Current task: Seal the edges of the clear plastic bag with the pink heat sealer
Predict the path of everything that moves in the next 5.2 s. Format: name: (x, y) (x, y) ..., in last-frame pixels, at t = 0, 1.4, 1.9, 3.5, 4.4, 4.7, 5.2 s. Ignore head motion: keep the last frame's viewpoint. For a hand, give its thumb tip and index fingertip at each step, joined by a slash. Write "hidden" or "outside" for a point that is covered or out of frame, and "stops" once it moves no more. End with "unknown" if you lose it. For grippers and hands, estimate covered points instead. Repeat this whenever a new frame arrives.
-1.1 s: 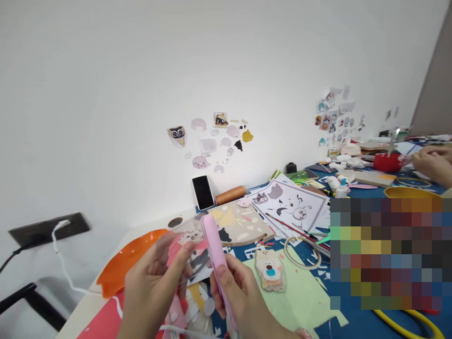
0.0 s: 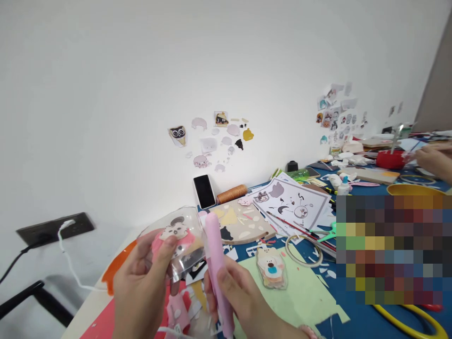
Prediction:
pink heat sealer: (218, 271) (222, 276) (218, 283) (213, 293) (223, 284) (229, 277) (230, 276)
clear plastic bag with pink cartoon cutout: (174, 243) (190, 255) (185, 263) hidden (194, 256) (202, 249) (204, 245)
left hand: (175, 234)/(170, 238) (158, 232)/(185, 241) (168, 214)/(186, 226) unknown
right hand: (220, 265)/(209, 288) (219, 257)/(215, 275) (212, 267)/(211, 289) (206, 277)/(206, 300) (216, 263)/(217, 279) (222, 254)/(222, 274) (224, 251)/(225, 273)

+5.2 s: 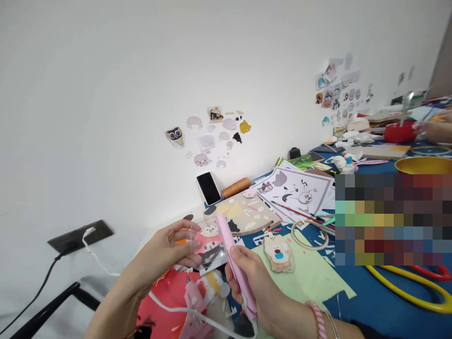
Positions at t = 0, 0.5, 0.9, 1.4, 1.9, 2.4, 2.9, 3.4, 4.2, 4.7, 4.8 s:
pink heat sealer: (236, 265) (236, 262) (238, 261) (240, 254) (232, 264) (230, 261) (230, 261) (223, 270) (225, 267) (222, 265) (222, 265)
clear plastic bag with pink cartoon cutout: (208, 239) (210, 238) (209, 238) (212, 230) (206, 243) (204, 245) (204, 242) (200, 242) stops
left hand: (207, 239)/(200, 232) (201, 220)/(199, 228) (204, 232)/(197, 234) (208, 220)/(202, 236) (194, 230)/(193, 234) (188, 233)/(192, 245) (191, 230)/(193, 240) (188, 228)/(189, 238) (186, 228)/(189, 238) (183, 229)/(185, 239) (182, 229)/(185, 239)
right hand: (228, 242)/(231, 263) (228, 243)/(231, 262) (230, 243)/(230, 258) (234, 238)/(234, 257) (226, 246)/(228, 263) (224, 244)/(227, 261) (222, 246)/(224, 261) (215, 258)/(219, 270) (218, 252)/(218, 265) (219, 248)/(214, 267) (219, 248)/(212, 269)

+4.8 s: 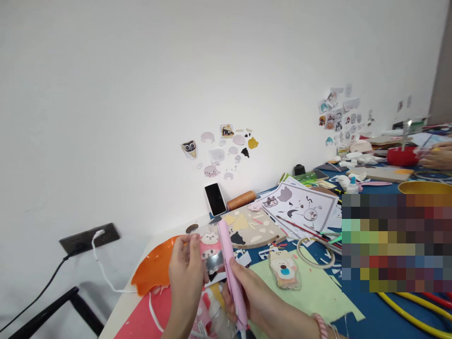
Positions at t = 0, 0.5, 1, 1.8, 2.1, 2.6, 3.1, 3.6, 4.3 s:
pink heat sealer: (232, 272) (229, 270) (225, 265) (216, 256) (220, 255) (229, 251) (231, 256) (233, 255) (235, 258)
clear plastic bag with pink cartoon cutout: (210, 248) (208, 247) (203, 245) (194, 242) (198, 241) (208, 234) (209, 237) (192, 231) (204, 233)
left hand: (198, 233)/(199, 243) (196, 234)/(196, 243) (190, 233)/(191, 241) (183, 229)/(183, 238) (189, 229)/(189, 238) (197, 220)/(197, 230) (198, 224)/(199, 233) (178, 220)/(179, 229) (192, 221)/(193, 231)
right hand: (231, 254)/(221, 276) (220, 287)/(217, 276) (220, 309)/(216, 284) (218, 313)/(215, 280) (218, 310)/(217, 276) (220, 269)/(221, 266) (232, 249)/(223, 265) (240, 244)/(224, 262) (240, 250)/(223, 261)

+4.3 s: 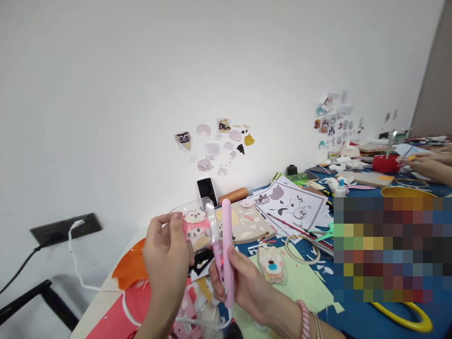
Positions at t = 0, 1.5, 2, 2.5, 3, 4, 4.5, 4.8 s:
pink heat sealer: (225, 253) (220, 245) (213, 257) (219, 263) (217, 263) (221, 263) (225, 264) (227, 255)
clear plastic bag with pink cartoon cutout: (194, 226) (171, 235) (166, 238) (162, 235) (170, 235) (179, 234) (181, 232) (190, 235)
left hand: (182, 214)/(182, 224) (173, 208)/(173, 222) (162, 207)/(163, 217) (156, 205)/(157, 215) (167, 209)/(164, 216) (170, 207)/(170, 214) (170, 207)/(171, 213) (182, 210)/(180, 216)
right hand: (231, 245)/(213, 256) (222, 262)/(214, 252) (216, 270)/(208, 271) (220, 270)/(212, 276) (221, 269)/(210, 277) (225, 264)/(215, 275) (227, 267)/(213, 274) (229, 255)/(221, 268)

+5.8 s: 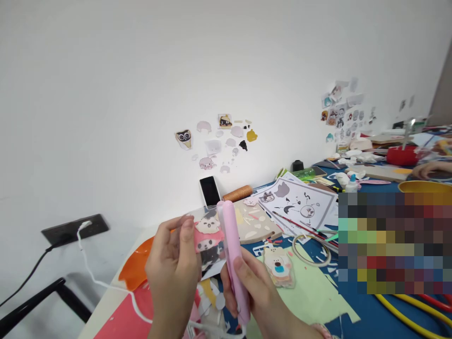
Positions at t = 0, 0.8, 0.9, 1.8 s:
pink heat sealer: (234, 260) (241, 255) (242, 256) (235, 270)
left hand: (193, 220)/(194, 226) (200, 226)/(201, 231) (201, 225)/(202, 230) unknown
right hand: (233, 256)/(227, 276) (241, 245)/(233, 265) (239, 244)/(233, 263) (233, 249)/(223, 273)

